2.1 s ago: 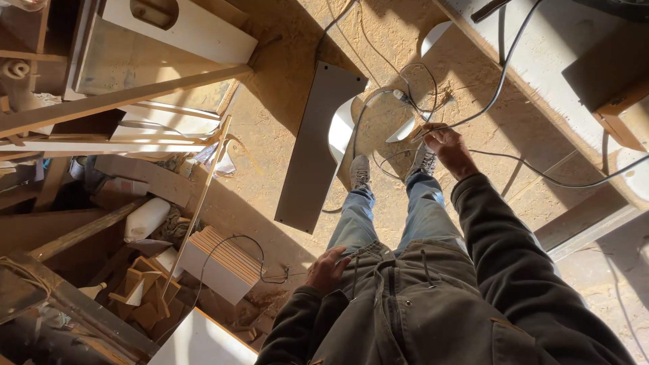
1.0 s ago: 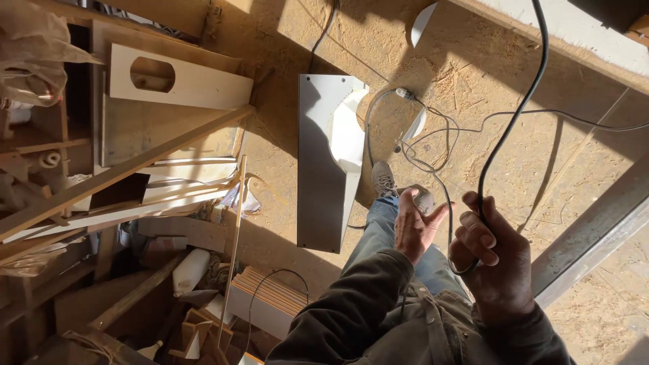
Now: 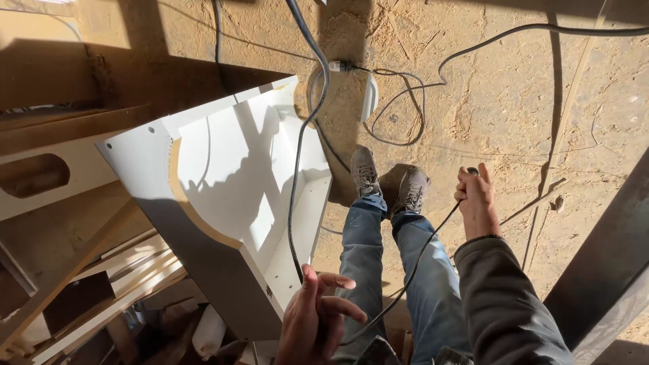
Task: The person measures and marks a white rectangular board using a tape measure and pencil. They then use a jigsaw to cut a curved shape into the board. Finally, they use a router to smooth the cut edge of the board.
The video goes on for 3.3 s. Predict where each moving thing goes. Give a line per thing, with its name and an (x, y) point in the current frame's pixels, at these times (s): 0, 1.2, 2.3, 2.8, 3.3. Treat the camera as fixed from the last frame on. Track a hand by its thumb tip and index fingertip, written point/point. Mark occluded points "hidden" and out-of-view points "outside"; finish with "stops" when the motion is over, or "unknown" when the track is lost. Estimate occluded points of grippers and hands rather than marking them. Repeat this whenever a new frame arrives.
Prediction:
black router power cord with plug: (426, 248) (372, 130) (422, 150) (385, 258) (393, 266)
extension cord with socket: (336, 66) (324, 78) (372, 224) (378, 246) (385, 260)
thin black jigsaw cord with plug: (350, 67) (350, 67) (407, 146) (360, 140) (360, 140)
left hand: (301, 267)/(346, 286) (327, 83)/(329, 68) (389, 223)/(374, 219) (390, 241)/(379, 233) (399, 255)/(386, 252)
right hand: (462, 171)/(483, 165) (375, 140)/(375, 143) (412, 145)/(414, 149) (396, 260)/(398, 240) (413, 265)/(405, 245)

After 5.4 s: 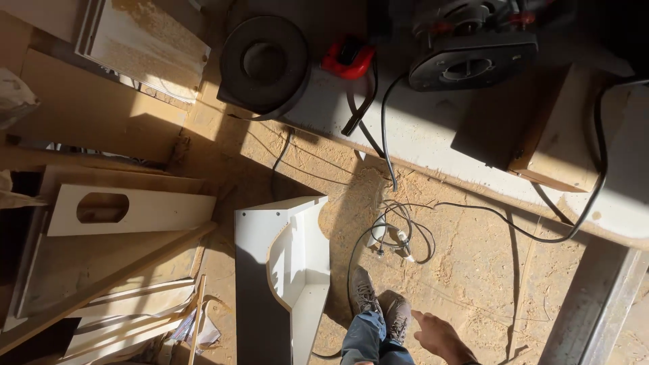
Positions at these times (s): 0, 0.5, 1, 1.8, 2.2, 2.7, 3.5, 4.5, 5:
grey and orange plunge router: (472, 35) (472, 35) (472, 35) (456, 8) (441, 157) outside outside outside outside
black router power cord with plug: (387, 152) (387, 152) (387, 152) (387, 152) (406, 262) outside (396, 301) stops
right hand: (417, 336)/(414, 309) (404, 329)/(404, 299) outside outside (578, 84)/(533, 110) outside outside unknown

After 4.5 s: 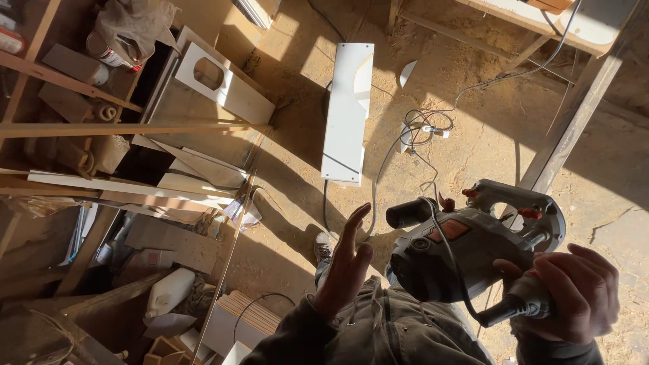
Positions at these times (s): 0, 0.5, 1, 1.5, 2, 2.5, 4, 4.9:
grey and orange plunge router: (472, 248) (380, 310) (407, 277) (428, 272) (425, 182) (386, 76) (369, 59) (370, 67)
black router power cord with plug: (431, 177) (431, 177) (341, 204) (552, 89) (491, 193) (491, 193) (491, 193) hidden
left hand: (370, 239)/(367, 206) (281, 224)/(313, 193) (325, 212)/(328, 215) (537, 97)/(547, 100) (440, 37)/(454, 17) (347, 62)/(350, 36) (350, 57)/(353, 40) (346, 52)/(347, 50)
right hand: (494, 266)/(544, 264) (436, 324)/(489, 321) (500, 269)/(535, 272) (481, 265)/(492, 259) (456, 184)/(460, 176) (415, 87)/(423, 87) (385, 54)/(402, 56) (388, 92)/(392, 91)

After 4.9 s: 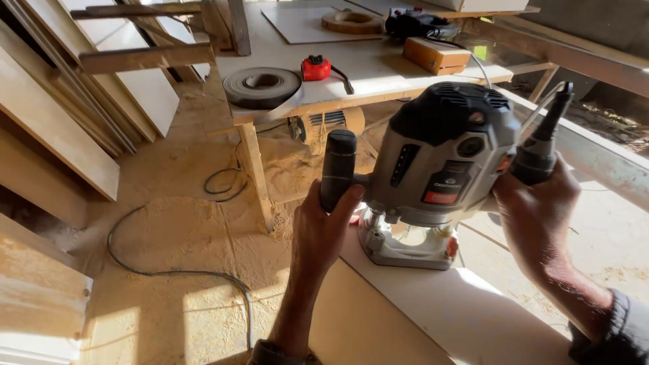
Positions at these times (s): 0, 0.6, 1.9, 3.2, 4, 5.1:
grey and orange plunge router: (436, 167) (430, 174) (440, 183) (402, 170) (393, 158) (393, 157)
left hand: (360, 190)/(341, 201) (355, 192)/(345, 192) (356, 202)/(344, 187) (332, 182)/(322, 186) (321, 168)/(314, 177) (319, 167)/(311, 174)
right hand: (505, 174)/(513, 166) (494, 174)/(511, 167) (480, 170)/(507, 152) (468, 161)/(486, 158) (456, 148)/(473, 148) (451, 150)/(466, 142)

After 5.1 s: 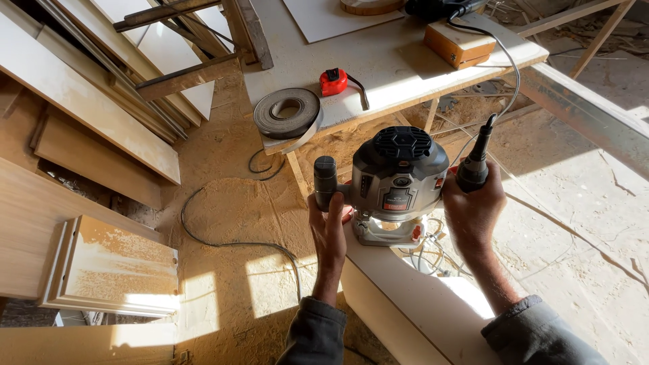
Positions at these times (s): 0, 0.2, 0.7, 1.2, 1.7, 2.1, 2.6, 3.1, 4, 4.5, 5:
grey and orange plunge router: (398, 182) (398, 182) (399, 195) (408, 272) (423, 330) outside outside outside outside outside outside
left hand: (335, 196)/(332, 193) (336, 198)/(332, 195) (310, 200)/(335, 202) (316, 236)/(338, 244) (340, 313)/(339, 289) outside outside outside outside outside outside/(321, 363)
right hand: (449, 175)/(463, 169) (451, 176)/(464, 168) (454, 179)/(472, 170) (460, 248)/(495, 215) (547, 309)/(522, 288) outside outside/(431, 334) outside/(425, 338) outside/(408, 348) outside/(405, 353) outside/(412, 360)

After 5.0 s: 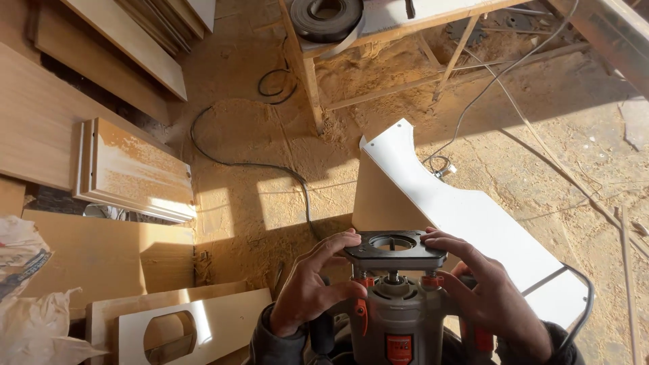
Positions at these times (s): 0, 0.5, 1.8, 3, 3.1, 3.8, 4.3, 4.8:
left hand: (363, 290)/(356, 238) (362, 309)/(357, 255) (361, 308)/(357, 249) (361, 302)/(357, 248) (361, 302)/(357, 248) (365, 344)/(349, 243) (345, 320)/(342, 240) (335, 334)/(344, 244)
right hand: (441, 278)/(433, 242) (440, 283)/(430, 253) (436, 274)/(428, 252) stops

